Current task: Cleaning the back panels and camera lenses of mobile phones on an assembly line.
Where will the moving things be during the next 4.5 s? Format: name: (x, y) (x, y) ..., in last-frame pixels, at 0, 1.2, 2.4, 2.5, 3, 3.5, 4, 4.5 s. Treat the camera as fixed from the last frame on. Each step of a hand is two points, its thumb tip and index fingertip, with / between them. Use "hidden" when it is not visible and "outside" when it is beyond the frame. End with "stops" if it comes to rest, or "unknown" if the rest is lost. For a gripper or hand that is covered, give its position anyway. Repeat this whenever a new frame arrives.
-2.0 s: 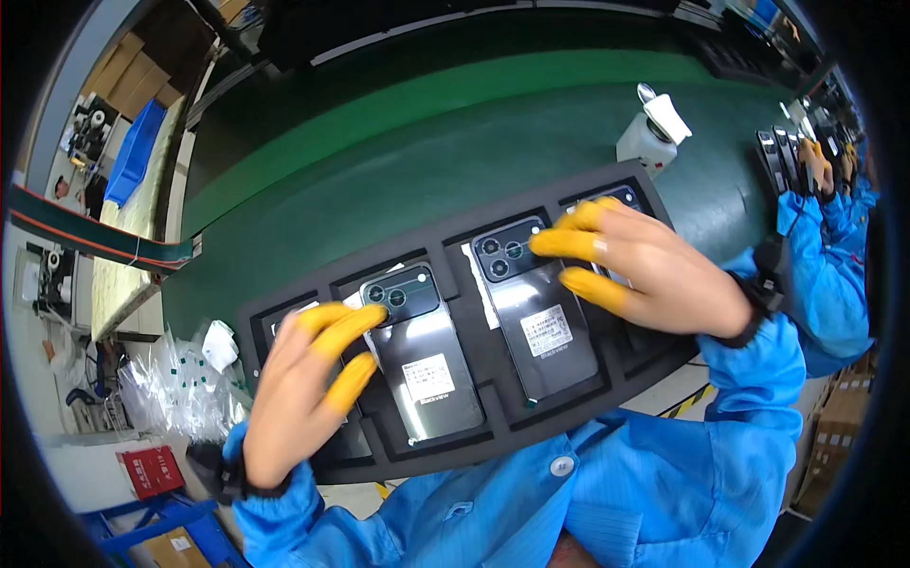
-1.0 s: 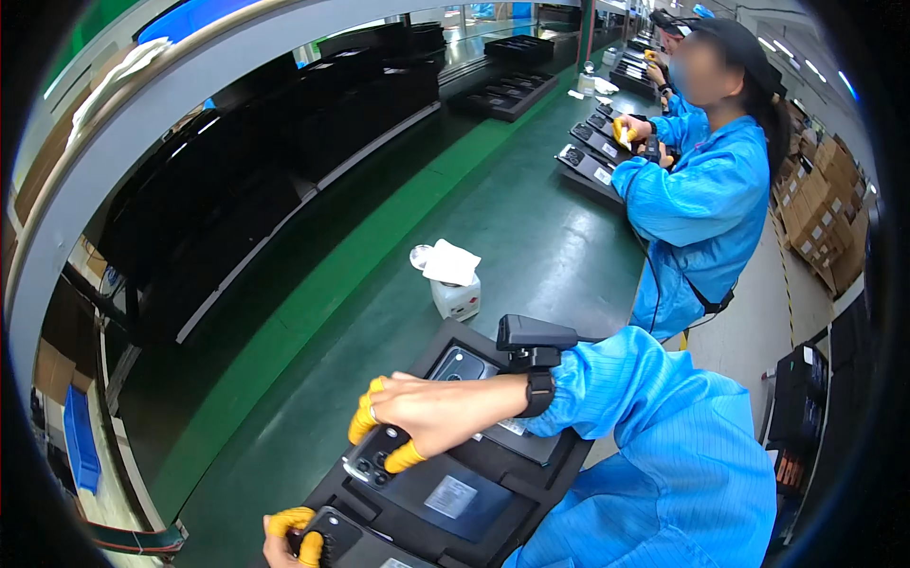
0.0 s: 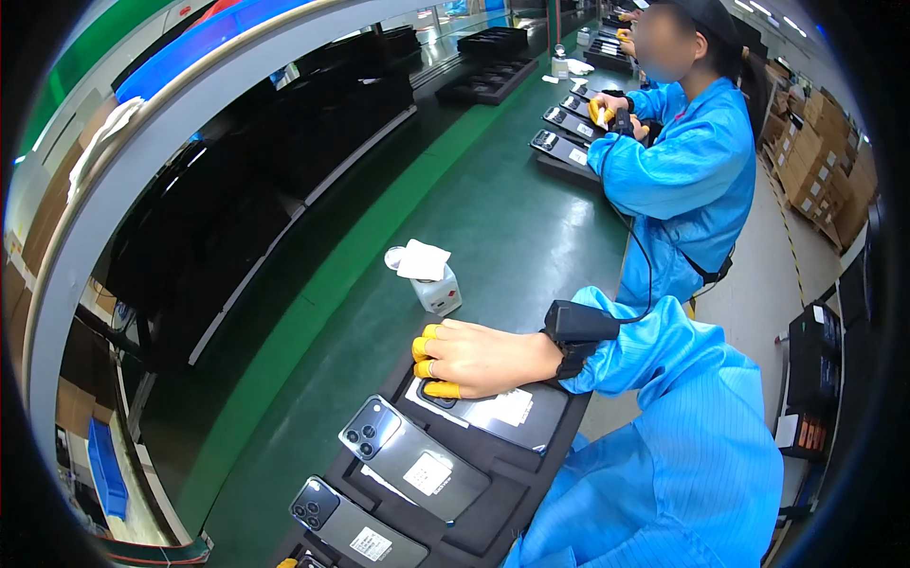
dark grey smartphone: (310, 562) (290, 560) stops
dark blue smartphone: (491, 405) (441, 393) (430, 381) stops
left hand: outside/(289, 562) (372, 535)/(369, 512) (453, 527)/(443, 524) (447, 528)/(437, 525) (450, 522)/(439, 520) (439, 525)/(423, 524) (450, 535)/(433, 515) (507, 452)/(474, 444)
right hand: (431, 391)/(427, 373) (378, 385)/(351, 361) (431, 475)/(406, 463) (415, 477)/(399, 464) (383, 471)/(373, 457) (404, 497)/(387, 472) (396, 468)/(386, 462) (492, 411)/(461, 407)

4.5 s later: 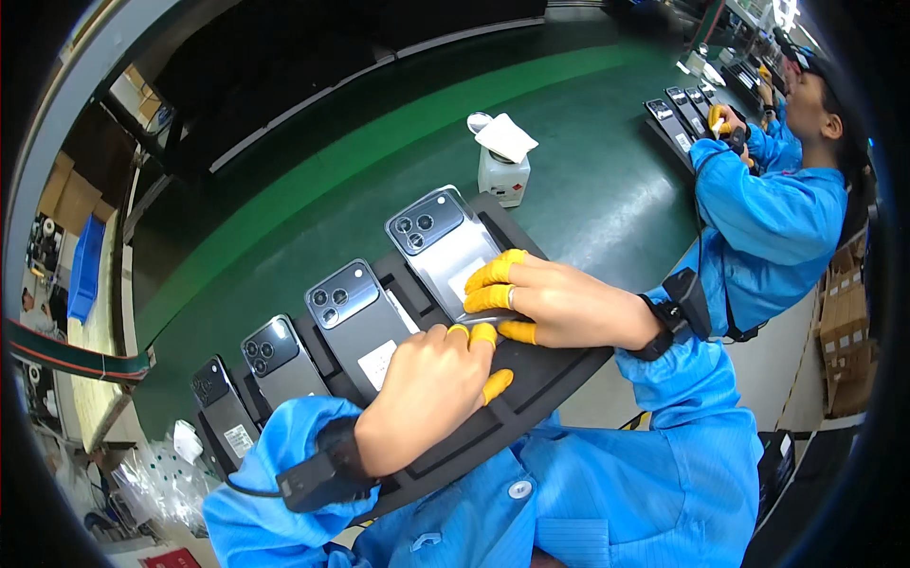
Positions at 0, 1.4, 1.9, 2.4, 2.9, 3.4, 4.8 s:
clear plastic sleeves: (458, 263) (343, 67) (298, 373) (134, 240) (234, 398) (230, 397) (170, 497)
left hand: (497, 377)/(470, 352) (418, 384)/(411, 355) (330, 471)/(312, 455) (320, 480)/(298, 461) (268, 484)/(253, 473) (258, 484)/(249, 479) (154, 508)/(152, 499)
right hand: (504, 327)/(478, 306) (432, 40)/(419, 2) (352, 433)/(325, 408) (151, 230)/(132, 227) (292, 465)/(272, 447) (281, 456)/(264, 443) (526, 161)/(507, 130)

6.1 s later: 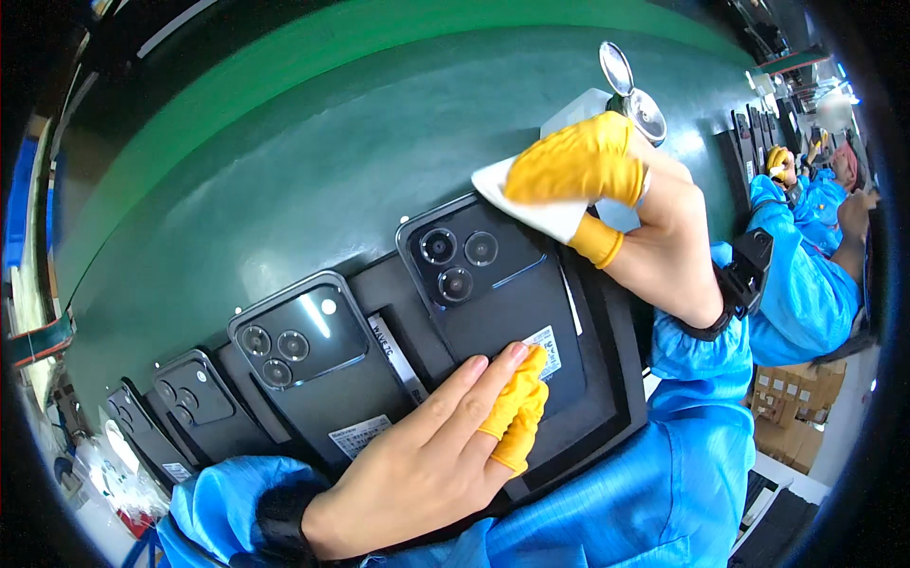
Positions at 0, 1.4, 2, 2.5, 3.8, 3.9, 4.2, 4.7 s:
white cleaning wipe: (523, 202) (483, 193) (460, 235) (577, 226) (444, 220) (435, 236) (535, 244) (479, 170)
left hand: (503, 459)/(515, 398) (523, 441)/(525, 398) (516, 443)/(525, 397) (509, 448)/(522, 396) stops
right hand: (541, 208)/(525, 178) (529, 231)/(524, 209) (512, 238)/(508, 232) (600, 220)/(586, 210) (508, 240)/(490, 234) (480, 262)/(461, 256) (579, 264)/(561, 258) (528, 207)/(506, 183)

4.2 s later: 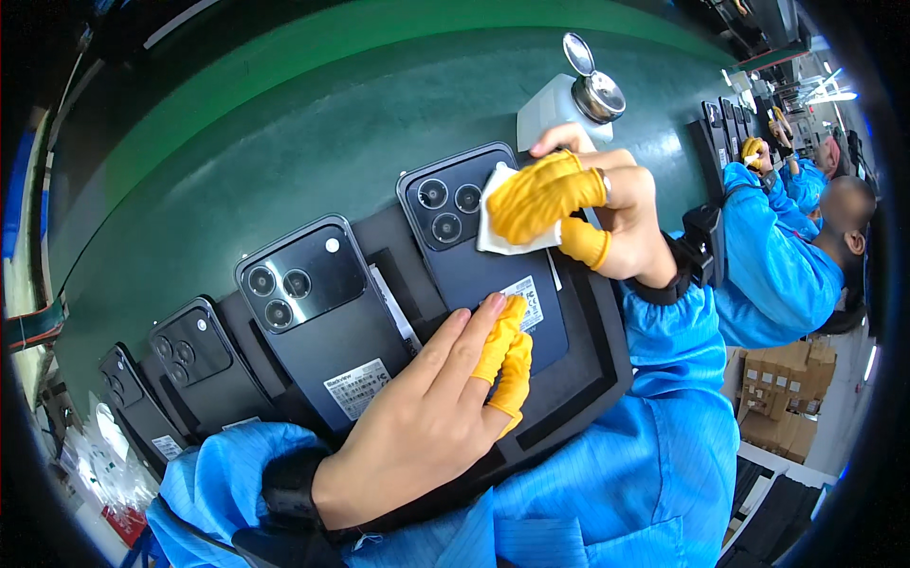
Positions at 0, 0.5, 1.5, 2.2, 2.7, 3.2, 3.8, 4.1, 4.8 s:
white cleaning wipe: (509, 216) (456, 149) (456, 201) (512, 209) (276, 268) (277, 266) (270, 263) (313, 280) (346, 287)
left hand: (492, 415)/(500, 363) (490, 416)/(497, 361) (519, 401)/(516, 334) (478, 420)/(485, 343) (389, 461)/(383, 434) (390, 463)/(384, 435) (386, 460)/(382, 425) (413, 447)/(394, 419) (404, 443)/(389, 410)
right hand: (548, 225)/(530, 217) (497, 170)/(476, 145) (505, 234)/(469, 215) (554, 218)/(525, 199) (351, 306)/(294, 289) (351, 300)/(311, 284) (328, 291)/(285, 278) (385, 315)/(334, 308) (397, 316)/(390, 305)

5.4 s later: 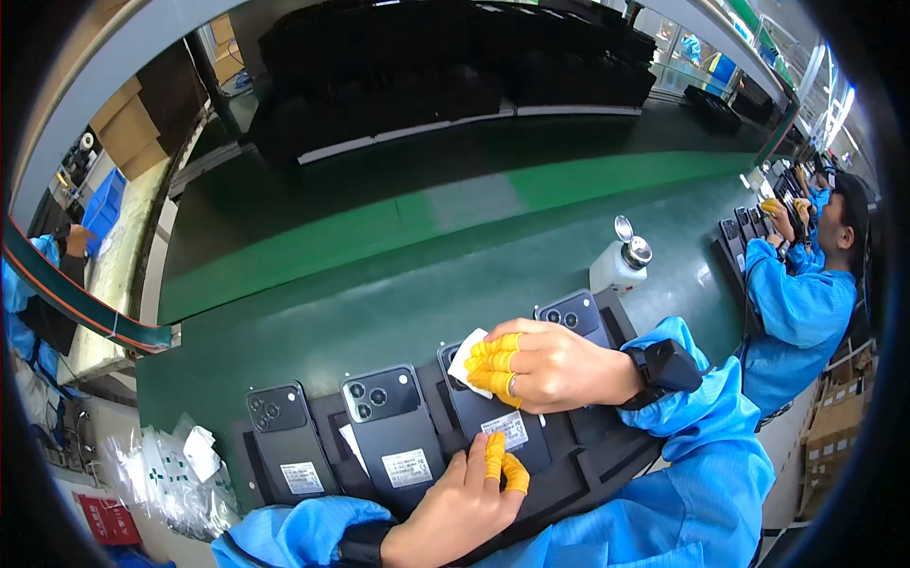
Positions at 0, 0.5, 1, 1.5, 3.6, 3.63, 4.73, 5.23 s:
white cleaning wipe: (471, 361) (516, 360) (449, 352) (462, 330) (385, 414) (392, 413) (408, 368) (382, 414)
left hand: (500, 486)/(507, 460) (500, 485)/(501, 466) (509, 493)/(502, 475) (508, 491)/(501, 468) (472, 491)/(474, 450) (471, 490)/(474, 450) (464, 491)/(473, 450) (472, 494)/(476, 453)
right hand: (501, 397)/(483, 381) (543, 368)/(532, 363) (503, 388)/(499, 371) (497, 349)/(478, 335) (433, 433)/(428, 422) (437, 423)/(434, 416) (435, 366)/(414, 359) (431, 431)/(428, 423)

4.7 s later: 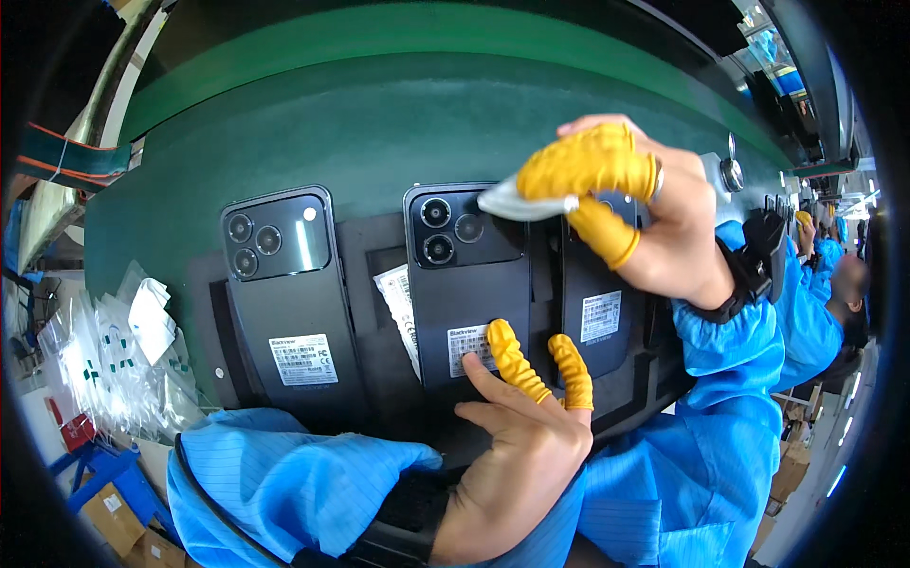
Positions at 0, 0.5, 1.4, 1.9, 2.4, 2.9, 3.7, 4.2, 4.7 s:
white cleaning wipe: (523, 202) (447, 267) (509, 259) (404, 123) (325, 223) (338, 281) (268, 199) (269, 285) (267, 247)
left hand: (528, 392)/(545, 336) (534, 396)/(547, 341) (536, 399)/(545, 344) (454, 406)/(437, 346) (435, 415)/(404, 366) (423, 408)/(416, 357) stops
right hand: (563, 209)/(544, 189) (519, 304)/(522, 291) (549, 288)/(555, 279) (440, 125)/(415, 97) (343, 219)/(327, 195) (407, 321)/(375, 302) (347, 220)/(292, 211) (348, 330)/(334, 317) (330, 284)/(319, 273)

